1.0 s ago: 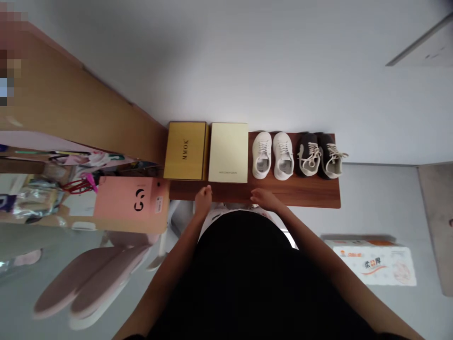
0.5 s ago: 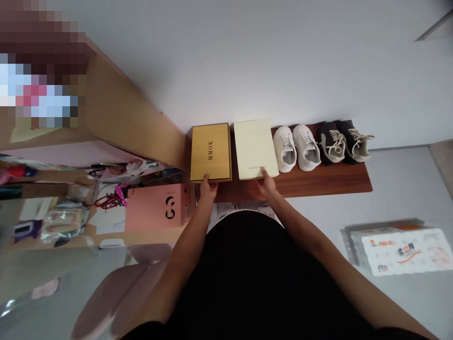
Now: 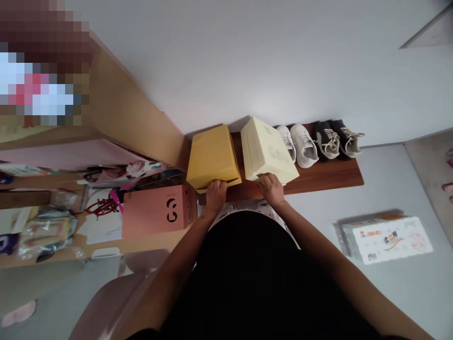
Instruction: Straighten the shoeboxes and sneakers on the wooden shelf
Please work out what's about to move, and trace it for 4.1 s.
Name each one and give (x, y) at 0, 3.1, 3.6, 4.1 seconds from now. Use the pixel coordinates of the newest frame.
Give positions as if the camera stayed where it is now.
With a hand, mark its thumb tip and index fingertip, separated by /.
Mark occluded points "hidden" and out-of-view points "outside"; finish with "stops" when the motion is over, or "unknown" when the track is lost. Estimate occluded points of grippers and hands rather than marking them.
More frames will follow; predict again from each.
gold MMOK shoebox: (212, 158) (233, 144) stops
cream shoebox: (268, 152) (262, 144) stops
right hand: (258, 182)/(258, 181) (344, 150)/(340, 152) unknown

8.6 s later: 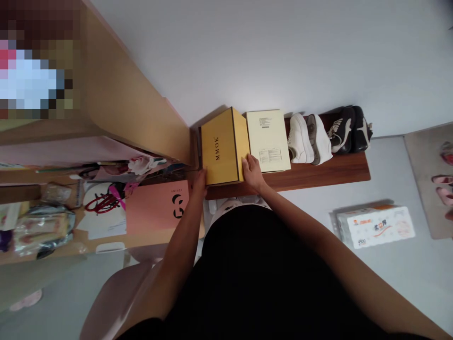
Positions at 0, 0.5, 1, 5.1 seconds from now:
left hand: (206, 167)/(208, 167) (207, 168)/(203, 162) (205, 164)/(197, 159) unknown
right hand: (243, 159)/(245, 154) (235, 163)/(241, 158) (234, 165)/(238, 158) (279, 155)/(278, 152)

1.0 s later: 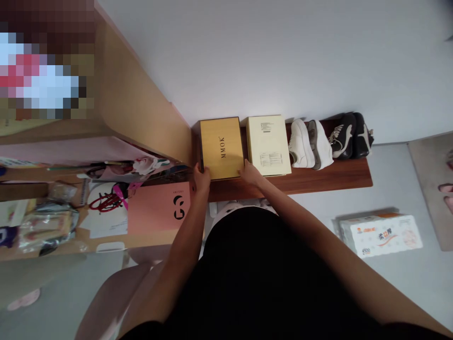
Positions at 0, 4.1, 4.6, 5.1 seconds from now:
right hand: (235, 168)/(240, 160) (280, 159)/(279, 156) (300, 164)/(296, 161) (320, 164)/(322, 160)

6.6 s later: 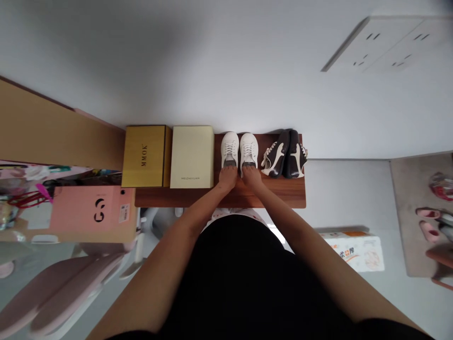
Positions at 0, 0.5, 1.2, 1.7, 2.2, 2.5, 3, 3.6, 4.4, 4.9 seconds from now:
gold MMOK shoebox: (146, 156) (146, 156) (146, 156) (146, 156) (146, 156) (146, 156) (124, 163) (148, 162) (150, 157) (150, 157)
cream shoebox: (192, 157) (192, 157) (192, 157) (192, 157) (192, 157) (192, 157) (191, 167) (201, 164) (196, 158) (196, 158)
left hand: (235, 174)/(235, 172) (274, 179)/(270, 168) (280, 174)/(281, 171) (283, 172)/(285, 171) (203, 204)/(200, 213) (152, 189)/(157, 192) (114, 185)/(113, 186) (151, 200)/(160, 196) (155, 201)/(161, 195) (236, 178)/(237, 176)
right hand: (243, 177)/(242, 173) (288, 178)/(295, 175) (292, 177)/(293, 174) (289, 176)/(291, 170) (253, 213)/(252, 207) (202, 197)/(201, 198) (188, 187)/(199, 186) (191, 198)/(189, 196) (204, 198)/(202, 193) unknown

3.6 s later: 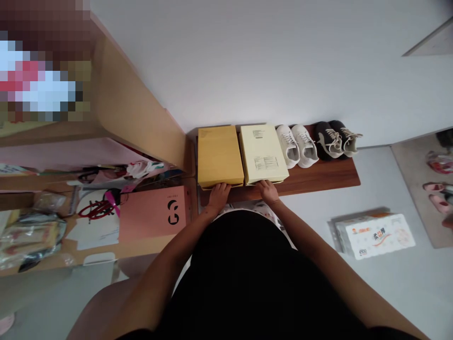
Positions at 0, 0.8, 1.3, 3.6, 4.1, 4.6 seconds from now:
black sneaker with cream laces: (328, 141) (328, 141) (328, 141) (336, 134) (338, 135) (340, 137)
black sneaker with cream laces: (345, 139) (345, 139) (345, 139) (355, 133) (347, 136) (357, 133)
left hand: (226, 192)/(230, 188) (233, 191)/(235, 185) (301, 161)/(300, 160) (337, 145)/(339, 145) unknown
right hand: (260, 186)/(255, 186) (277, 182)/(272, 179) unknown

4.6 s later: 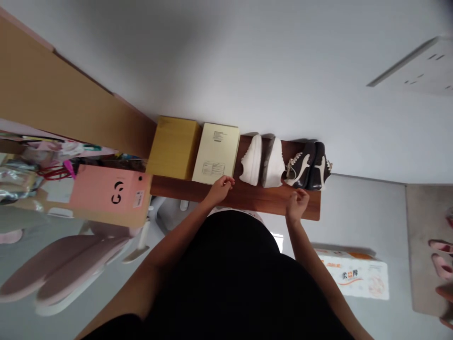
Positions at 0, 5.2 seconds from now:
left hand: (229, 184)/(233, 183) (151, 163)/(148, 156)
right hand: (295, 193)/(298, 191) (176, 171)/(191, 163)

